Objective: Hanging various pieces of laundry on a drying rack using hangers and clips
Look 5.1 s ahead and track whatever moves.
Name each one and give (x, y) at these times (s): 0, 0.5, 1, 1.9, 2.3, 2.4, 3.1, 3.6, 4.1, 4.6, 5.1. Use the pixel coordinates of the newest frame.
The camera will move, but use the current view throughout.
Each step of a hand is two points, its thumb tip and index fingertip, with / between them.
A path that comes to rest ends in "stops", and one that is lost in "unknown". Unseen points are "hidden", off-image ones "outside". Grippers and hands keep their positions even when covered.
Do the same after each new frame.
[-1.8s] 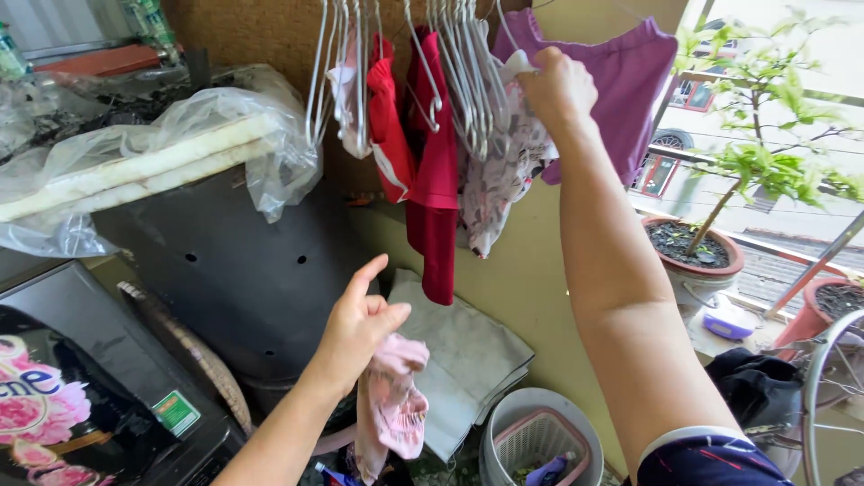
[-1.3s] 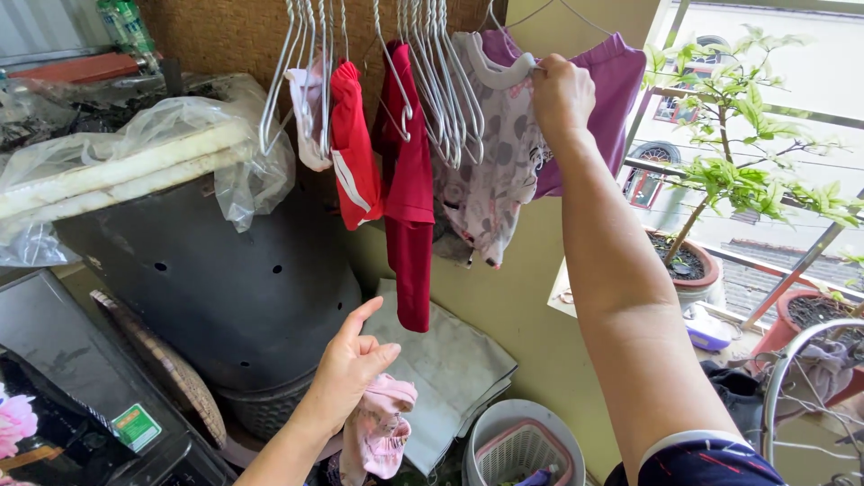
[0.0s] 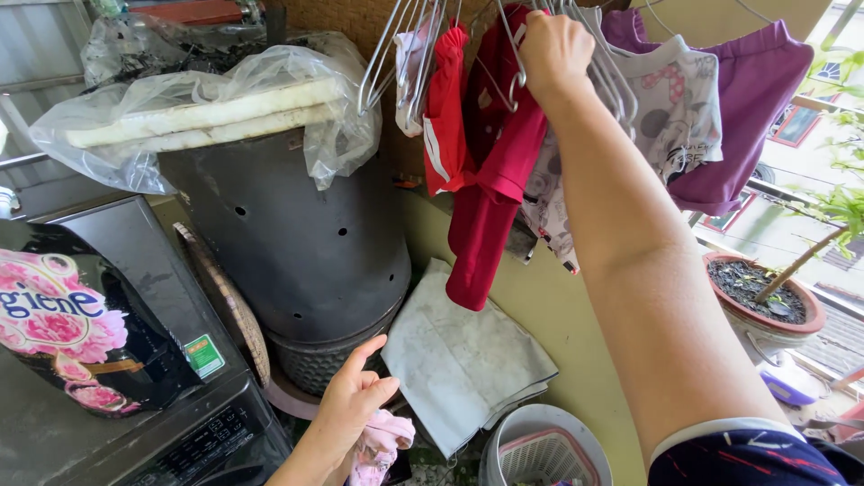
pink printed shorts: (378, 448) (393, 458) (397, 466) (374, 469) (379, 395) (387, 392) (425, 464) outside outside outside outside
dark red T-shirt: (497, 162) (526, 169) (490, 257) stops
bunch of wire hangers: (607, 74) (629, 72) (591, 102) stops
red shorts with white stripe: (444, 115) (444, 115) (434, 130) (451, 151) stops
left hand: (394, 380)/(388, 337) (405, 390)/(401, 349) (405, 401)/(405, 361) (385, 400)/(387, 366) (382, 373)/(389, 308) (388, 354)/(392, 296) (420, 422)/(439, 428) outside outside outside outside
right hand: (545, 42)/(538, 36) (571, 45)/(560, 29) (445, 44)/(436, 3) (455, 96)/(471, 64) (395, 410)/(398, 332) (405, 388)/(405, 353) (528, 402)/(546, 410) outside outside outside outside

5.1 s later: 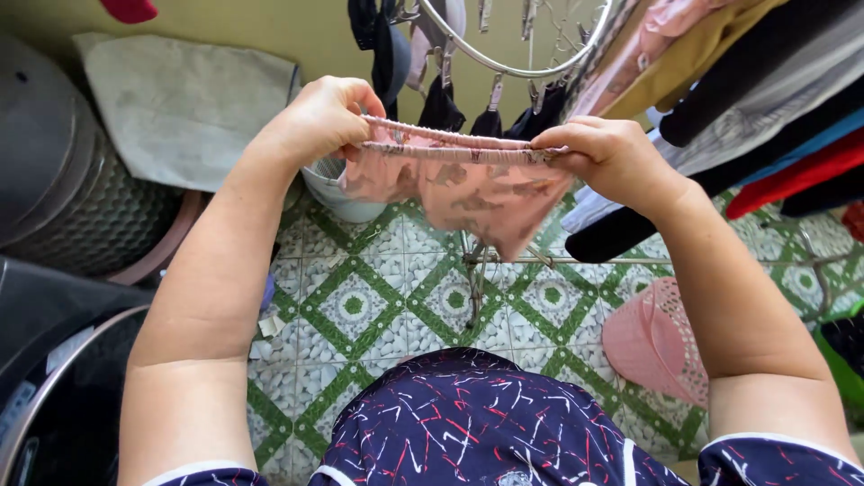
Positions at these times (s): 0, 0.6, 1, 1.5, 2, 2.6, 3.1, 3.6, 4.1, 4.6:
pink printed shorts: (459, 182) (530, 200) (562, 196) (574, 193) (580, 204) (388, 204) (122, 238) (96, 187) (82, 107) (95, 130)
left hand: (372, 139)/(383, 131) (484, 100)/(474, 102) (516, 123)/(512, 118) (504, 114)/(518, 111) (512, 179)/(504, 161) (324, 138)/(311, 119) (113, 126)/(93, 112) (38, 78)/(33, 71) (48, 35)/(43, 28) (62, 30)/(60, 27)
right hand: (552, 155)/(536, 143) (638, 209)/(603, 173) (660, 228)/(673, 220) (663, 192)/(659, 182) (676, 185)/(670, 175) (479, 197)/(474, 184) outside outside outside outside

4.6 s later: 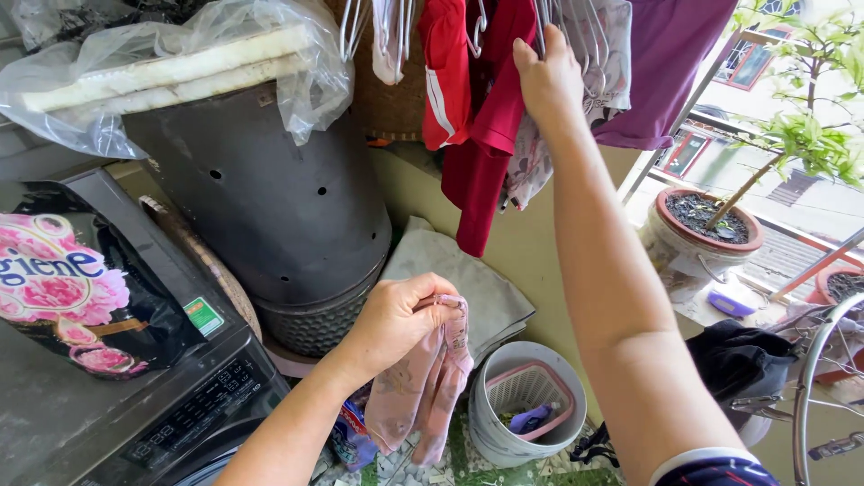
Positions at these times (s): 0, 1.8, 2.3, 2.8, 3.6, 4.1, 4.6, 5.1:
pink printed shorts: (423, 381) (421, 373) (411, 372) (411, 384) (397, 340) (409, 407) (480, 459) outside
wire hanger: hidden hidden hidden hidden (666, 283) (658, 361) outside outside
left hand: (457, 311)/(458, 307) (448, 321)/(450, 318) (448, 324)/(447, 322) (448, 321)/(448, 320) (456, 271)/(457, 264) (486, 329)/(486, 320) (534, 394)/(541, 396) (553, 444)/(571, 438)
right hand: (522, 40)/(550, 26) outside unknown

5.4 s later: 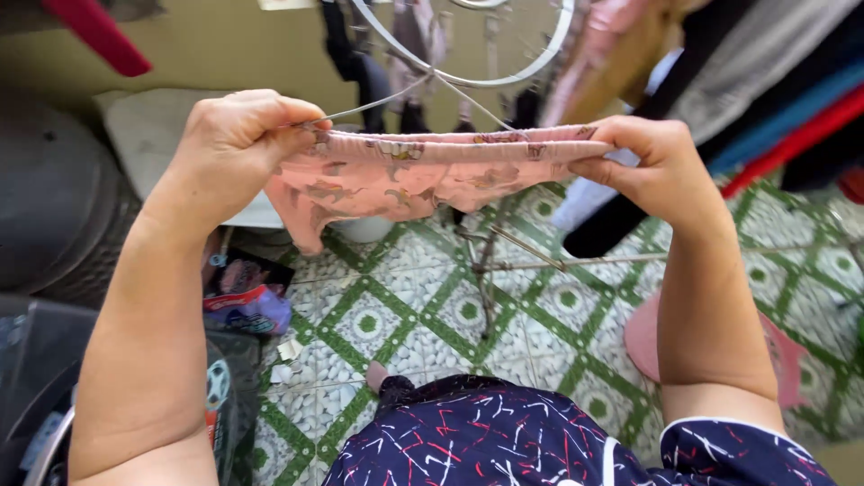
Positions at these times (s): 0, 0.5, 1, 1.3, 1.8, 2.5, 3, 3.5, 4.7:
pink printed shorts: (425, 175) (685, 224) outside outside outside outside outside outside outside
wire hanger: (435, 105) (631, 143) (762, 182) (798, 190) outside outside hidden hidden hidden
left hand: (310, 136)/(326, 129) (509, 133)/(518, 125) (641, 146)/(653, 140) (685, 152)/(703, 143) (764, 52)/(775, 18) (564, 26)/outside outside outside outside
right hand: (574, 167)/(584, 160) (747, 260)/(752, 196) (858, 327)/(859, 277) outside outside outside outside (718, 1)/outside outside

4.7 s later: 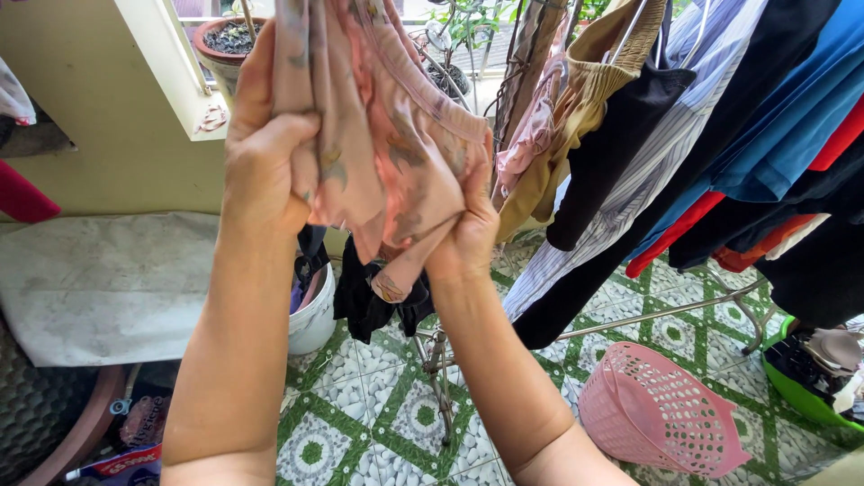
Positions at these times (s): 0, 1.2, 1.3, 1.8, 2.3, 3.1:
pink printed shorts: (385, 155) (441, 194) (441, 197) (436, 184) stops
pink plastic laundry basket: (659, 412) (659, 412) (659, 412) (659, 412) (659, 412) (751, 396)
left hand: (314, 121)/(277, 26) (310, 257)/(302, 236) (311, 274)/(305, 254) (380, 409)/(380, 392) (418, 389)/(426, 377) (626, 437)/(635, 404)
right hand: (485, 162)/(473, 139) (521, 254)/(529, 248) (535, 261)/(539, 256) (480, 389)/(478, 378) (499, 397)/(498, 385) (693, 439)/(693, 426)

